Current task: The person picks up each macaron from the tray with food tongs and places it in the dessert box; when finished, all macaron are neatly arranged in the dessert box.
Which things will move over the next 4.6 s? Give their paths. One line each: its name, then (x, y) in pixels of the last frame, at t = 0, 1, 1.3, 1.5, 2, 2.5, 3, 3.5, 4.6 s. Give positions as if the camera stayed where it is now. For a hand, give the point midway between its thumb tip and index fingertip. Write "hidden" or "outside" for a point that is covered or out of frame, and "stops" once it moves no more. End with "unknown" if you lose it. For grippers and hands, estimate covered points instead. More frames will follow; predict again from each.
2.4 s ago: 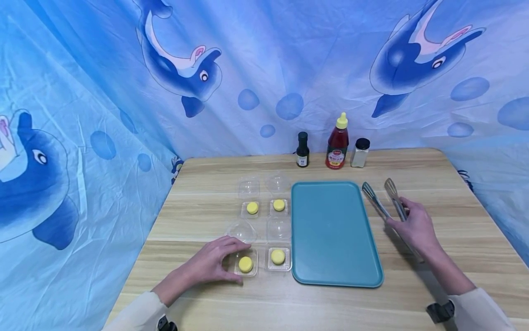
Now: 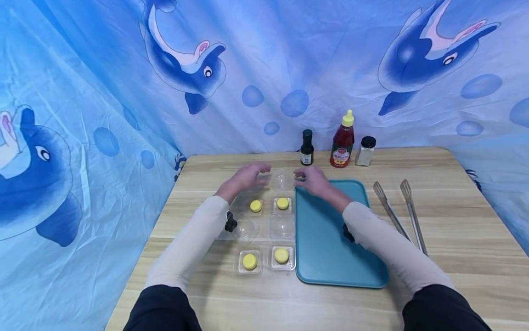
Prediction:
clear domed plastic lid: (283, 181) (283, 173) (284, 172) (284, 171) (286, 171) (286, 172) (284, 177) (283, 192) (282, 199)
left hand: (265, 176) (268, 166) (268, 166) (269, 166) (272, 169) (272, 171) (271, 176) (271, 194) (271, 200)
right hand: (290, 178) (291, 168) (291, 165) (291, 164) (290, 170) (289, 179) (286, 176) (285, 193) (284, 200)

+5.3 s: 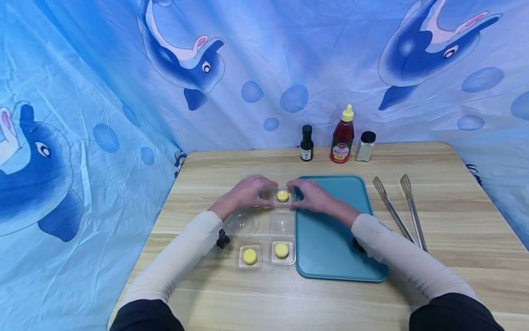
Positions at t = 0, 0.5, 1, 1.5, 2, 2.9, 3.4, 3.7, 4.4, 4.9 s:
clear domed plastic lid: (282, 222) (282, 222) (282, 222) (282, 222) (282, 221) (282, 213) (284, 211) (284, 211) (285, 212) (282, 217)
left hand: (272, 196) (267, 192) (266, 215) (267, 224) (268, 222) (271, 211) (270, 209) (268, 211) (272, 211) (270, 218)
right hand: (284, 196) (287, 194) (285, 212) (285, 222) (286, 222) (288, 203) (293, 206) (292, 213) (292, 219) (285, 217)

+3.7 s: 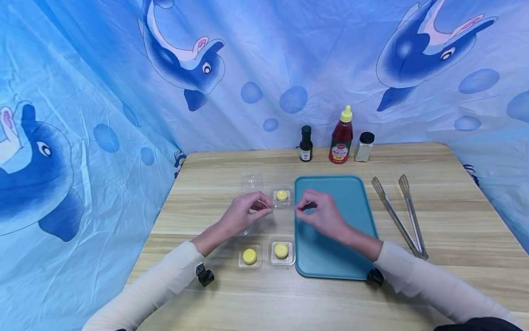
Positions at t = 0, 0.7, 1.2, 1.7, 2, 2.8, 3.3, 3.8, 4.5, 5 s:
clear domed plastic lid: (283, 211) (285, 212) (282, 217) (282, 235) (282, 247) stops
left hand: (268, 211) (272, 211) (269, 217) (270, 239) (271, 249) (271, 254) (272, 254) (261, 216) (233, 173) (234, 174)
right hand: (292, 213) (292, 219) (284, 217) (285, 238) (285, 248) (283, 254) (283, 253) (275, 217) (265, 177) (261, 174)

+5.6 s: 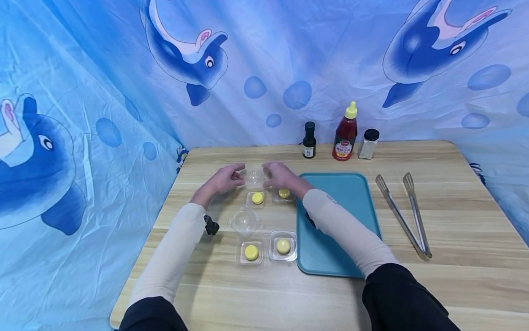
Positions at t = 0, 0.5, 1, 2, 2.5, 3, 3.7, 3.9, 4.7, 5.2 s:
clear domed plastic lid: (255, 177) (255, 171) (256, 165) (257, 171) (254, 175) (255, 188) stops
left hand: (239, 174) (242, 167) (241, 158) (241, 170) (241, 175) (242, 188) (243, 191) stops
right hand: (258, 175) (255, 164) (258, 158) (259, 172) (256, 176) (256, 189) (254, 194) stops

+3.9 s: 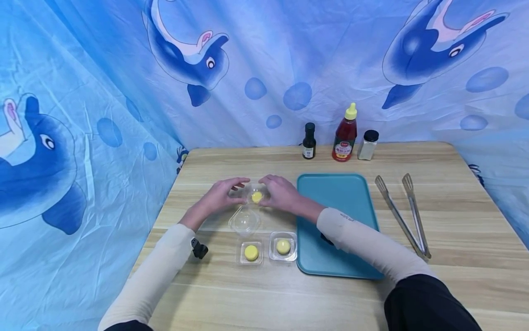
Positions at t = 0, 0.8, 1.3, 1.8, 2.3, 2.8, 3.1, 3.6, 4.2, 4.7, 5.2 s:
clear domed plastic lid: (246, 222) (246, 222) (246, 222) (246, 222) (246, 222) (246, 222) (246, 219) (246, 220) (246, 214) (249, 207) (252, 199)
left hand: (243, 192) (242, 194) (242, 192) (243, 193) (239, 188) (232, 204) (231, 216) (232, 219) (231, 208) (231, 202) (233, 198)
right hand: (254, 194) (254, 195) (254, 193) (254, 193) (252, 189) (250, 216) (252, 222) (252, 221) (253, 211) (255, 208) (258, 203)

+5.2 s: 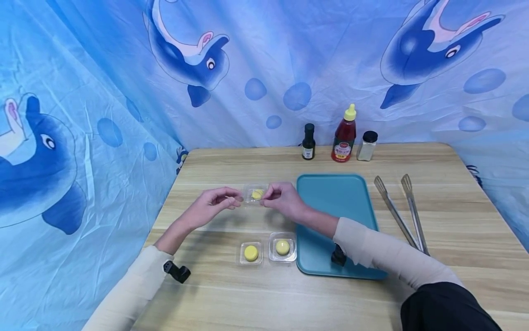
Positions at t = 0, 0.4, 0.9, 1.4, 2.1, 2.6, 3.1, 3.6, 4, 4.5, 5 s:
clear domed plastic lid: (251, 200) (252, 200) (252, 203) (252, 207) (254, 235) (253, 247) (250, 251) (251, 251) (251, 250) stops
left hand: (232, 198) (236, 202) (239, 203) (239, 207) (243, 239) (243, 250) (240, 254) (240, 256) (240, 255) (241, 252) (241, 247)
right hand: (258, 204) (260, 203) (252, 204) (253, 208) (255, 238) (255, 251) (250, 255) (250, 257) (252, 252) (264, 249) (267, 246)

